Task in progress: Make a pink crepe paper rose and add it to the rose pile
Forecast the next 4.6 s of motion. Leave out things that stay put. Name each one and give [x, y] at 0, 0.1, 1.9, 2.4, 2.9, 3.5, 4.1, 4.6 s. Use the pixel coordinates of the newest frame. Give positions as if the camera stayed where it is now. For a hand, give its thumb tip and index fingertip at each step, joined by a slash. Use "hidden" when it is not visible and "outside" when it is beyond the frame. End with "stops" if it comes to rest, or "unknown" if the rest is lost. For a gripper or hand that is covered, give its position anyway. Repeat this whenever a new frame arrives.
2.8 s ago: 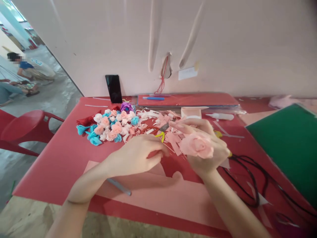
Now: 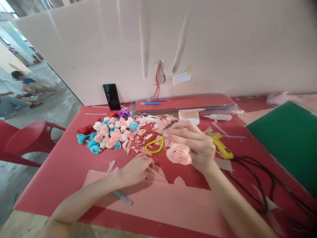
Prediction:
pink crepe paper rose: [179, 154] [179, 153] [174, 157] hidden hidden [176, 153] [173, 161] [172, 157]
pink crepe paper petal piece: [157, 173] [158, 173] [172, 140] [173, 151] [149, 142] [158, 135] [166, 151] [166, 141]
left hand: [143, 169]/[151, 171] [143, 168]/[151, 170] [166, 161]/[168, 167] [161, 160]/[169, 161] [144, 145]/[156, 121] [155, 142]/[152, 158] [151, 154]/[159, 168] [145, 145]/[155, 164]
right hand: [172, 139]/[162, 137] [171, 138]/[160, 137] [163, 165]/[169, 177] unknown

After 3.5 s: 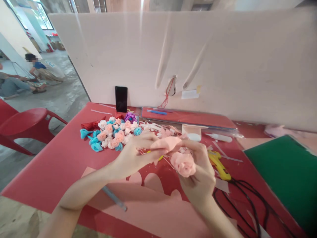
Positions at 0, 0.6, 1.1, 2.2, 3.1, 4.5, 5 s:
pink crepe paper rose: [184, 164] [180, 171] [179, 167] [168, 147] [161, 147] stops
pink crepe paper petal piece: [167, 143] [173, 160] [174, 151] [177, 143] [174, 149] [173, 154] [175, 156]
left hand: [166, 150]/[161, 165] [161, 161]/[168, 176] [158, 152]/[163, 172] [173, 157]/[176, 159] [170, 154]/[171, 158] [173, 160]/[173, 162] [175, 158]/[175, 160]
right hand: [178, 157]/[172, 163] [175, 160]/[173, 171] [175, 159]/[176, 173] [173, 155]/[168, 158] [173, 157]/[169, 161] [168, 162]/[165, 167] [168, 161]/[163, 167]

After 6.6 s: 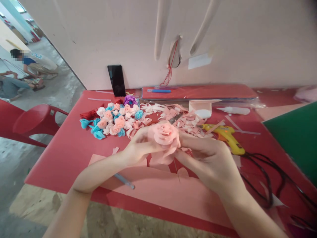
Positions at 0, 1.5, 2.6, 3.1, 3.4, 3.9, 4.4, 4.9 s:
pink crepe paper rose: [165, 134] [169, 134] [180, 140] [178, 140] [178, 140] [202, 129] [194, 131] [191, 137]
pink crepe paper petal piece: [166, 153] [162, 162] [191, 141] [188, 140] [187, 140] [181, 134] [171, 134] [168, 135]
left hand: [175, 143]/[172, 150] [175, 146]/[175, 146] [166, 150]/[157, 145] unknown
right hand: [171, 148]/[165, 159] [163, 150]/[165, 163] [178, 149]/[182, 167] [173, 150]/[178, 167] [175, 150]/[180, 167] [178, 141]/[183, 159] [170, 142]/[180, 165] [167, 144]/[167, 152]

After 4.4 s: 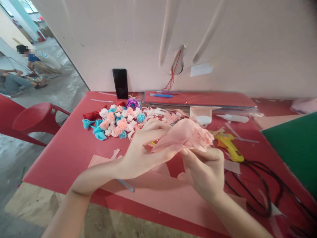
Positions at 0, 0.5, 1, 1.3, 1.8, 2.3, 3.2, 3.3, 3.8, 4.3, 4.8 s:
pink crepe paper rose: [198, 136] [194, 142] [193, 150] [192, 149] [201, 137] [213, 143] [208, 139] [210, 141] [204, 144] [207, 141] [200, 146]
pink crepe paper petal piece: [174, 138] [172, 139] [174, 139] [174, 139] [177, 138] [184, 141] [182, 139] [182, 140] [178, 141] [181, 144] [177, 151]
left hand: [181, 146]/[173, 154] [177, 143]/[184, 145] [179, 151]/[198, 140] [178, 150]/[192, 140] [179, 144]/[172, 158] [183, 152]/[183, 158] [185, 151]/[207, 133] [185, 152]/[202, 131] [185, 154]/[201, 125] [186, 152]/[200, 128] [178, 149]/[188, 152]
right hand: [174, 146]/[183, 168] [171, 147]/[170, 156] [176, 152]/[182, 171] [176, 152]/[180, 171] [178, 147]/[182, 145] [183, 150]/[186, 153] [189, 145]/[190, 145] [188, 146]/[189, 146] [183, 151]/[189, 147] [191, 147]/[196, 142] [182, 152]/[192, 143]

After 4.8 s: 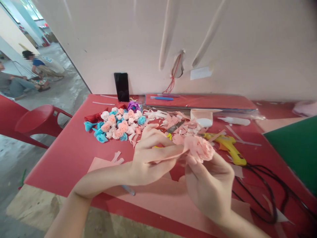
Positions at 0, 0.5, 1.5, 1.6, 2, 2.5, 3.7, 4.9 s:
pink crepe paper rose: [200, 149] [206, 143] [210, 141] [213, 145] [209, 139] [209, 148] [203, 139] [209, 163]
pink crepe paper petal piece: [177, 154] [191, 158] [182, 151] [183, 152] [184, 148] [191, 144] [192, 139] hidden
left hand: [178, 152]/[188, 155] [189, 155]/[195, 159] [184, 154]/[195, 149] [186, 156]/[194, 149] [188, 154]/[190, 150] [182, 153]/[187, 154] [187, 151]/[185, 149] [176, 142]/[182, 155]
right hand: [183, 155]/[192, 146] [194, 147]/[195, 142] [190, 148]/[192, 147] [190, 151]/[189, 151] [189, 145]/[190, 149] [182, 147]/[190, 148] [184, 148]/[185, 148] [185, 152]/[181, 155]

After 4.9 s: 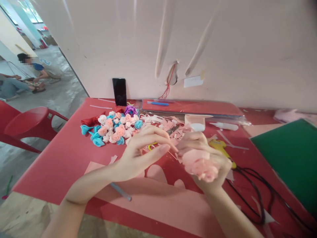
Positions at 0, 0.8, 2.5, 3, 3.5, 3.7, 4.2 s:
pink crepe paper rose: [201, 165] [179, 178] [169, 175] [170, 172] [179, 136] [182, 135] [186, 135]
left hand: [171, 146]/[176, 158] [175, 166]/[175, 174] unknown
right hand: [179, 156]/[176, 158] [181, 162]/[171, 164] [182, 174]/[183, 190] [178, 170]/[179, 188] [180, 148]/[175, 154] [180, 145]/[179, 152] [186, 146]/[182, 151]

